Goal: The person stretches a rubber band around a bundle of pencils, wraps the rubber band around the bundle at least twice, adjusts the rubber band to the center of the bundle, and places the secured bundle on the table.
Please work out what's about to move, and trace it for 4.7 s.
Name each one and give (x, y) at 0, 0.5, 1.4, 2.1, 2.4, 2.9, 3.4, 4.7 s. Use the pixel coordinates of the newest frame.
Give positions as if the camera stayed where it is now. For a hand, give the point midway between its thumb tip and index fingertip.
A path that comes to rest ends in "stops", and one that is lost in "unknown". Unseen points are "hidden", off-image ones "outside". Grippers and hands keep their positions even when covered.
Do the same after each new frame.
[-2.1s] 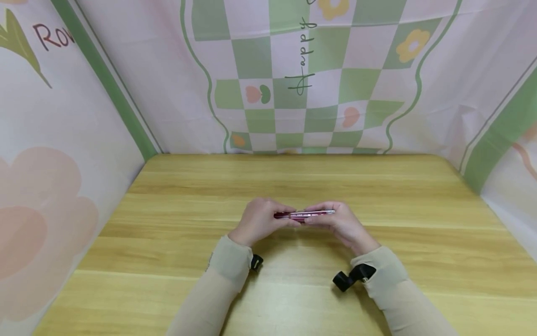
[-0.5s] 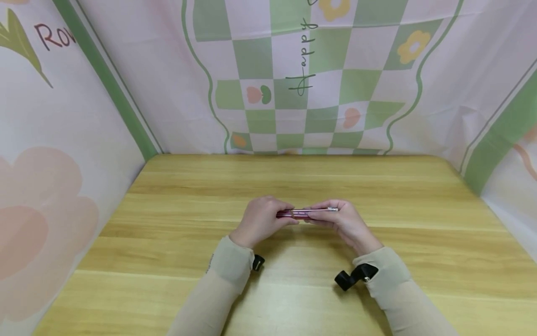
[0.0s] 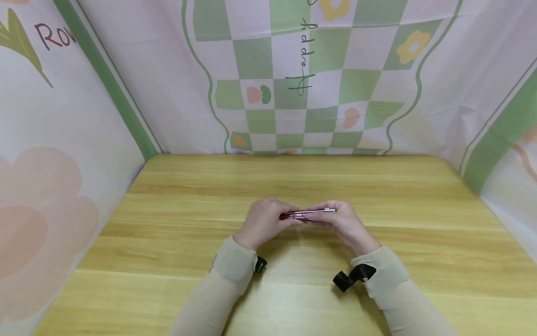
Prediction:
bundle of pink pencils: (307, 214) (306, 214) (304, 209) (309, 210) (307, 209) (305, 205) (302, 201) (300, 211)
tan rubber band: (294, 216) (294, 216) (304, 209) (310, 210) (308, 209) (307, 205) (306, 201) (303, 211)
left hand: (313, 218) (312, 218) (287, 203) (300, 204) (295, 205) (291, 198) (278, 195) (281, 207)
right hand: (319, 213) (319, 214) (330, 199) (341, 201) (342, 202) (339, 197) (341, 196) (338, 205)

